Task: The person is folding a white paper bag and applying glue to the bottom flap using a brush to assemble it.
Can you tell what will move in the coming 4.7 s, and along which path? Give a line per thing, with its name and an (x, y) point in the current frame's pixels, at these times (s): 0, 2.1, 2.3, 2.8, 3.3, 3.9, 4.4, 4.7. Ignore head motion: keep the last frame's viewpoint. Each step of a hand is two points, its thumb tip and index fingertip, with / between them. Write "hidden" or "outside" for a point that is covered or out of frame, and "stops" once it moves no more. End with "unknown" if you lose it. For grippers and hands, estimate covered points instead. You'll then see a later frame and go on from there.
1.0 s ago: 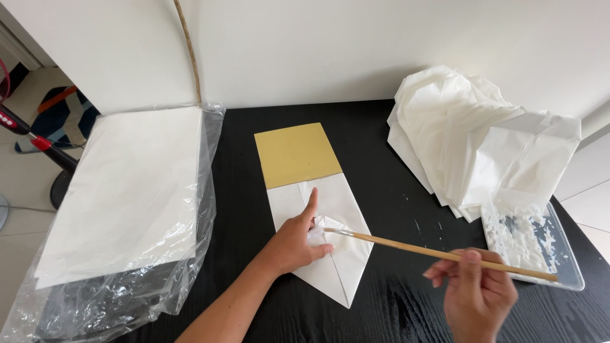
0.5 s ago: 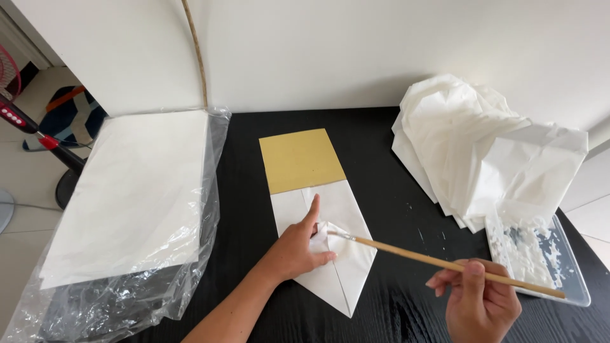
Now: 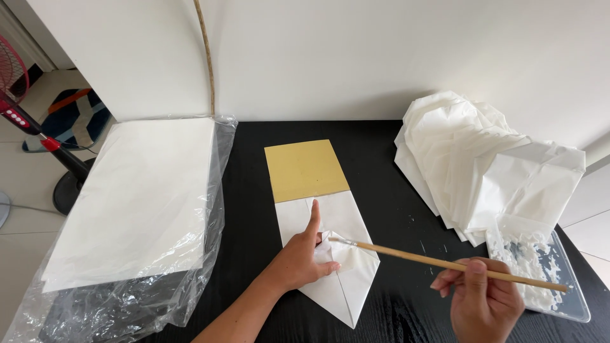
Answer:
long wooden glue brush: (448, 264) (561, 321) stops
white folded paper bag: (327, 252) (338, 271) (336, 280) (331, 281) (333, 292) (336, 339) (338, 326) (333, 319)
yellow cardboard template: (306, 170) (330, 181) (336, 187) (325, 194) (325, 194) (325, 225) (326, 223) (322, 220)
left hand: (341, 269)/(313, 200) (343, 285)/(343, 244) (338, 283)/(332, 235) (325, 289)/(335, 249) outside/(320, 319) outside outside outside

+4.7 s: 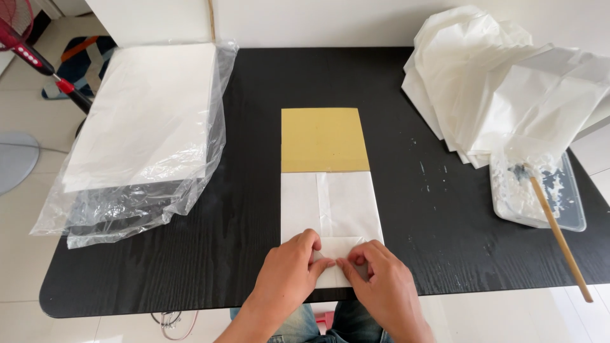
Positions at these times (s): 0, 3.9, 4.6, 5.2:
long wooden glue brush: (557, 231) outside (427, 224) (431, 218)
white folded paper bag: (330, 227) (318, 203) (328, 198) (328, 198)
yellow cardboard template: (323, 140) (331, 117) stops
left hand: (332, 262)/(315, 255) (305, 261)/(297, 247) (324, 263)/(299, 208) (324, 265)/(299, 208)
right hand: (342, 263)/(349, 266) outside (476, 201)/(459, 215) (483, 191)/(470, 206)

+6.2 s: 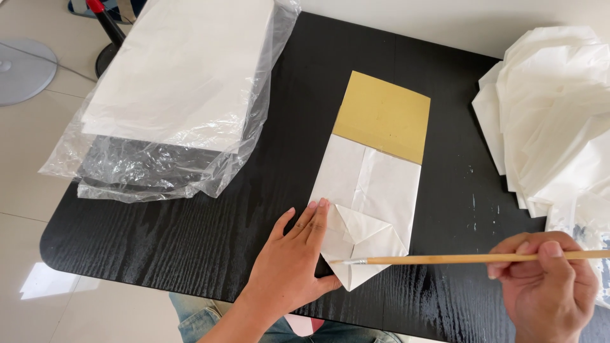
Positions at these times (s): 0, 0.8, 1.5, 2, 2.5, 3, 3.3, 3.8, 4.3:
long wooden glue brush: (472, 258) (462, 254) (486, 277) (488, 308) (498, 330) outside outside (494, 333) (485, 333)
right hand: (546, 245)/(523, 258) (524, 237)/(505, 253) (574, 264)/(543, 278) (598, 317)/(558, 320) (598, 342)/outside outside outside outside outside

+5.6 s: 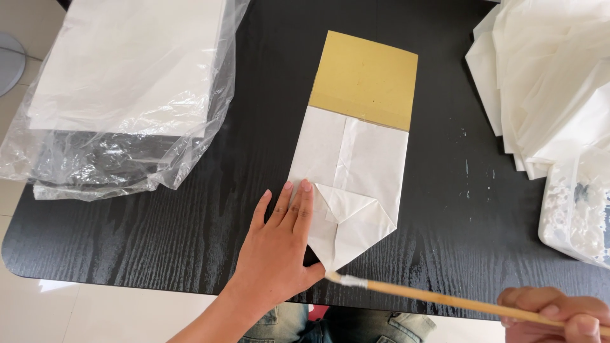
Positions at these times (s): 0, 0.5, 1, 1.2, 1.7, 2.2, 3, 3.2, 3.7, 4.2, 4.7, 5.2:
long wooden glue brush: (472, 304) (480, 321) (511, 304) (514, 292) (514, 297) (518, 304) (512, 310) (510, 315) (518, 307) (526, 304) (528, 295) (529, 287)
left hand: (333, 262)/(309, 187) (333, 265)/(352, 240) (346, 269)/(369, 214) (347, 270)/(369, 214) (344, 271)/(367, 208) (347, 270)/(368, 209) (343, 269)/(369, 207) (341, 269)/(369, 207) (348, 269)/(370, 207) (350, 267)/(370, 208) (352, 272)/(369, 209) (360, 277)/(369, 208)
right hand: (587, 316)/(551, 320) outside outside/(593, 328) outside/(574, 299) outside/(584, 311) outside/(585, 321) outside/(581, 324) outside/(579, 324) outside/(586, 320) outside/(592, 318) outside/(597, 308) outside/(603, 298)

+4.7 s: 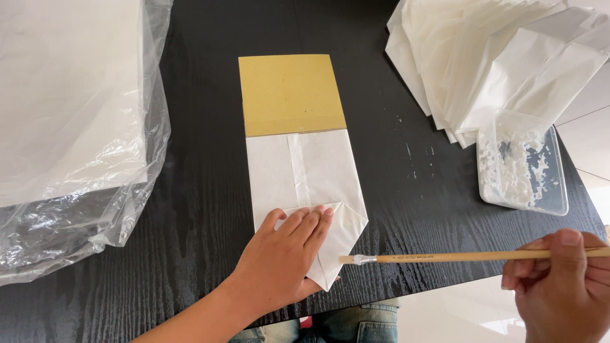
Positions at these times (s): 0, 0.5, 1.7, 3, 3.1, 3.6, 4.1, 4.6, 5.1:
long wooden glue brush: (481, 255) (480, 248) (456, 217) (457, 225) (450, 224) (458, 233) (584, 232) (554, 222) (548, 211)
white folded paper bag: (307, 206) (307, 207) (307, 206) (308, 206) (308, 205) (311, 204) (324, 194) (312, 197) (301, 209)
left hand: (328, 277)/(328, 212) (335, 279)/(328, 212) (316, 287)/(326, 203) (318, 287)/(325, 200) (320, 286)/(325, 200) (321, 284)/(327, 201) (328, 258)/(320, 183) (324, 236)/(321, 166) (289, 220)/(301, 235)
right hand: (571, 227)/(535, 252) (572, 216)/(537, 243) (515, 172)/(492, 200) (529, 177)/(506, 205) (503, 181)/(483, 210) (523, 197)/(499, 220) outside (560, 252)/(585, 241) (540, 320)/(577, 331)

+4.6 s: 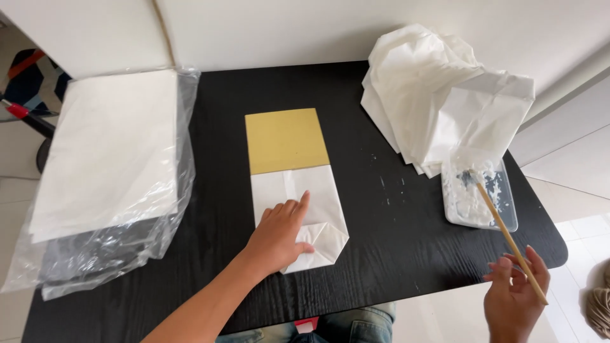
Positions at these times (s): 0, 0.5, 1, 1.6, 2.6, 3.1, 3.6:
white folded paper bag: (298, 219) (289, 227) (275, 251) (287, 245) (272, 294) stops
yellow cardboard template: (286, 140) (286, 140) (295, 153) (298, 163) (294, 217) (297, 230) (296, 225)
left hand: (314, 252)/(310, 197) (285, 240)/(294, 251) (289, 293)/(284, 253) (327, 282)/(263, 234) (259, 266)/(199, 234) (313, 253)/(278, 214) (305, 245)/(270, 207)
right hand: (507, 261)/(527, 251) (490, 318)/(520, 325) (297, 312)/(298, 270) (310, 144)/(318, 135) (286, 262)/(289, 228) (296, 190)/(307, 171) (292, 152)/(310, 170)

